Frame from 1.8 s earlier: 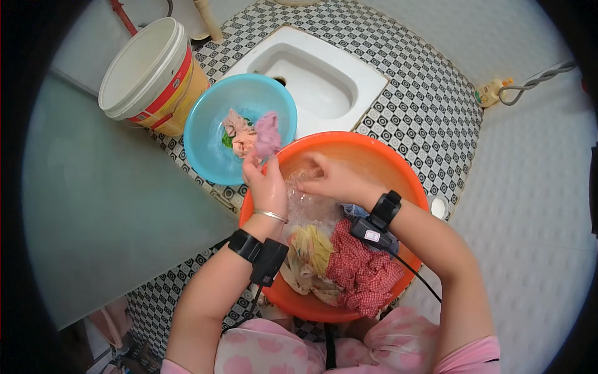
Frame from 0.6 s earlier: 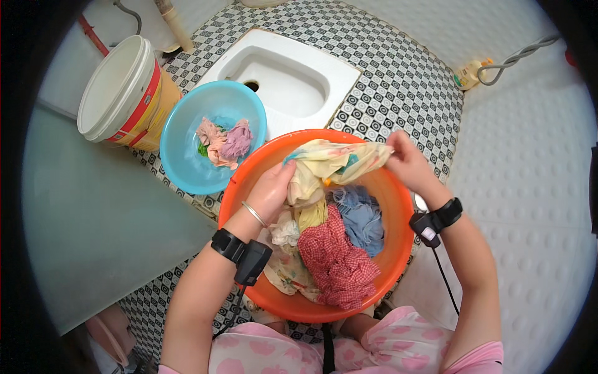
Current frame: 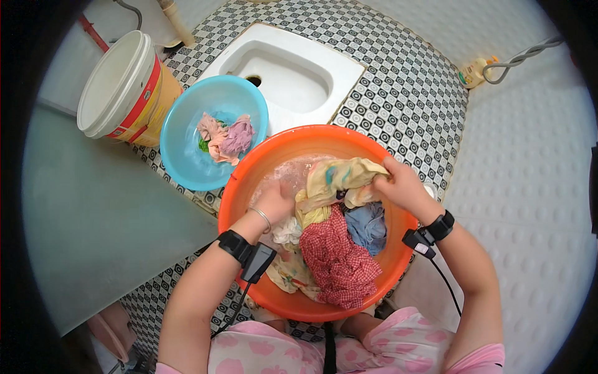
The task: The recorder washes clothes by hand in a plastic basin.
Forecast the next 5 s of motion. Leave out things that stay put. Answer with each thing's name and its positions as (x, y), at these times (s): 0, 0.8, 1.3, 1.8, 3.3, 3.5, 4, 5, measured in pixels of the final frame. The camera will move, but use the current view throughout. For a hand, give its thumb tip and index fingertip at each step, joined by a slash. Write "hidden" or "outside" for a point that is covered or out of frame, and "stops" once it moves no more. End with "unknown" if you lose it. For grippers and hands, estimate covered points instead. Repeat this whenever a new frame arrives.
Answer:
cream printed garment: (342, 179) (360, 175) stops
light blue underwear: hidden (298, 204) (308, 170) (299, 175) (347, 189) (328, 168) (336, 189) (330, 199)
small white garment: (288, 231) (297, 192) (288, 174) (298, 195) (334, 192) (321, 180) (322, 191) (346, 194)
plain yellow garment: (314, 213) (314, 198) (306, 212) (321, 238) stops
left hand: (296, 201)/(290, 185) (301, 177)/(299, 184) (291, 192)/(277, 171) (305, 206)/(298, 195) (337, 175)/(351, 172) (320, 161)/(338, 158) (322, 164)/(340, 165) (334, 171)/(338, 187)
right hand: (378, 183)/(380, 172) (336, 223)/(331, 201) (329, 223)/(322, 220) (363, 241)/(360, 231) (375, 185)/(370, 181) (332, 198)/(333, 171) (338, 172)/(341, 148) (342, 207)/(341, 188)

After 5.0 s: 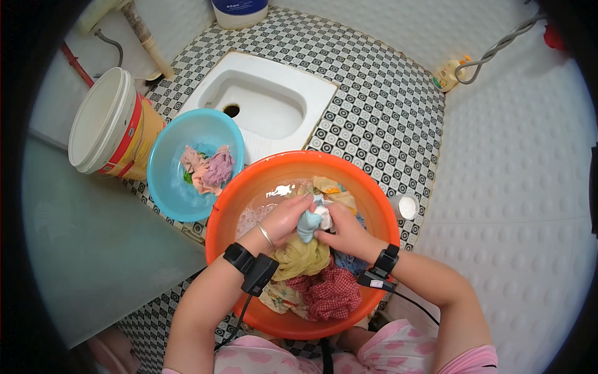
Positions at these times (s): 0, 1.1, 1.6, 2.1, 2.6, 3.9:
light blue underwear: (309, 223) (300, 193) (292, 186) (305, 194) (312, 192) (318, 193)
small white garment: (323, 217) (304, 221) (301, 212) (307, 223) hidden (315, 210)
left hand: (310, 195)/(316, 211) (291, 190)/(309, 191) (287, 180)/(308, 176) (291, 189)/(309, 187) (317, 192)/(318, 187) (326, 226)/(328, 214)
right hand: (322, 229)/(319, 211) (288, 217)/(289, 213) (290, 207)/(290, 197) (294, 215)/(301, 218) (318, 185)/(315, 187) (331, 173)/(325, 161)

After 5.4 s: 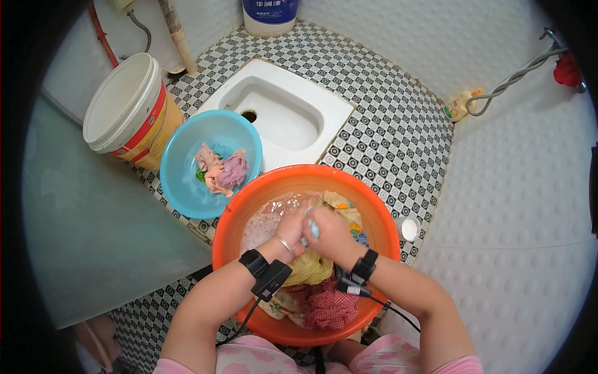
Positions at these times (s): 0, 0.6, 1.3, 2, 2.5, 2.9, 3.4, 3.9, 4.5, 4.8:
light blue underwear: (312, 228) (316, 216) (318, 218) (319, 217) (321, 219) (325, 217) (331, 220) (364, 229) (359, 221) (343, 208)
small white garment: hidden hidden (317, 225) (321, 235) (316, 207) (319, 241) (335, 245) (349, 248) (348, 230) (329, 233)
left hand: (304, 200)/(319, 208) (310, 199)/(324, 203) (304, 202)/(318, 206) (317, 203)/(332, 207) (307, 201)/(316, 196) (312, 203)/(329, 212) (317, 203)/(332, 207) (359, 210)/(365, 219) (358, 203)/(367, 208) (324, 198)/(346, 203)
right hand: (304, 224)/(310, 218) (323, 223)/(323, 219) (328, 211)/(336, 200) (319, 217)/(322, 219) (333, 225)/(333, 212) (313, 225)/(316, 224) (336, 226)/(333, 205) (413, 246)/(415, 232) (401, 222)/(398, 212) (336, 248)/(338, 217)

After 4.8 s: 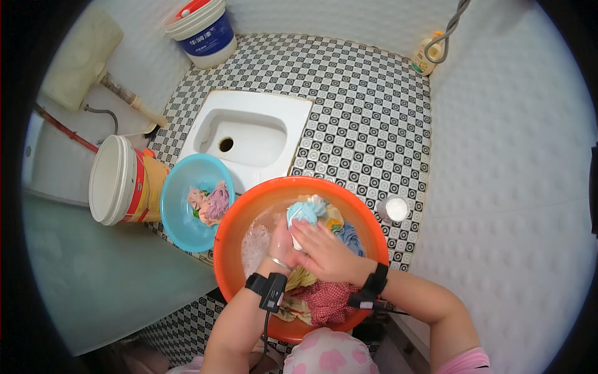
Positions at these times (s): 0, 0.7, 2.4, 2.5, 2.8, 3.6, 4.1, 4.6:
light blue underwear: (305, 213) (272, 261) (305, 270) (301, 255) (303, 259) (304, 255) (306, 265) (307, 260)
small white garment: (297, 240) (265, 270) hidden hidden (308, 266) (305, 248) (309, 244) (313, 238)
left hand: (288, 208)/(311, 206) (254, 248)/(268, 241) (292, 242)/(305, 239) (295, 241)/(309, 239) (299, 241)/(310, 239) (285, 244)/(293, 237) (298, 242)/(310, 247) (286, 241)/(289, 256)
right hand: (303, 253)/(298, 225) (269, 249)/(264, 242) (293, 249)/(300, 249) (293, 256)/(302, 258) (303, 249)/(302, 241) (319, 258)/(320, 245) (298, 261)/(301, 258) (318, 238)/(309, 237)

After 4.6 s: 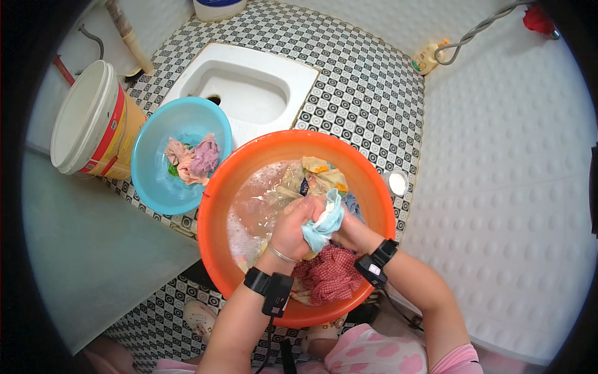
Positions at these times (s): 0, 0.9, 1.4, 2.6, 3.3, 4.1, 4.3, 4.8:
light blue underwear: (323, 223) (328, 224) (329, 198) (323, 232) (308, 213) (323, 206) stops
small white garment: (332, 198) (320, 217) (306, 206) (309, 216) (304, 226) (307, 194) (313, 202) (311, 205)
left hand: (310, 196)/(313, 214) (307, 193)/(322, 202) (284, 195)/(302, 187) (314, 210)/(321, 212) (287, 203)/(300, 201) (295, 200)/(306, 192) (309, 217)/(322, 203) (292, 211)/(298, 206)
right hand: (332, 201)/(317, 202) (326, 204)/(330, 205) (340, 210)/(338, 196) (317, 208)/(323, 211) (330, 225)/(326, 212) (360, 185)/(354, 180) (321, 220)/(315, 203) (345, 206)/(343, 197)

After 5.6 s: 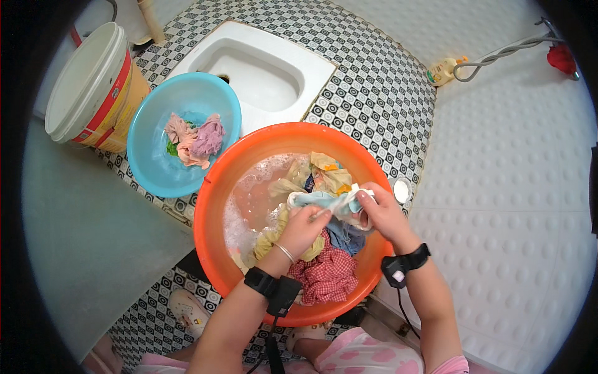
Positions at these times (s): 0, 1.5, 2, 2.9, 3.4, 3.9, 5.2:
light blue underwear: (325, 201) (383, 207) (340, 201) (385, 188) (375, 196) (315, 222) (326, 219)
small white garment: (353, 201) (326, 201) stops
left hand: (327, 213)/(327, 218) (342, 210)/(341, 191) (331, 206)/(340, 202) (291, 181)/(295, 169) (262, 178)/(266, 167) (269, 194)/(285, 198) (310, 200)/(322, 201)
right hand: (359, 194)/(355, 195) (433, 200)/(429, 208) (341, 219)/(338, 216) (434, 170)/(425, 169) (429, 191)/(421, 188) (333, 217)/(329, 215) (359, 199)/(354, 197)

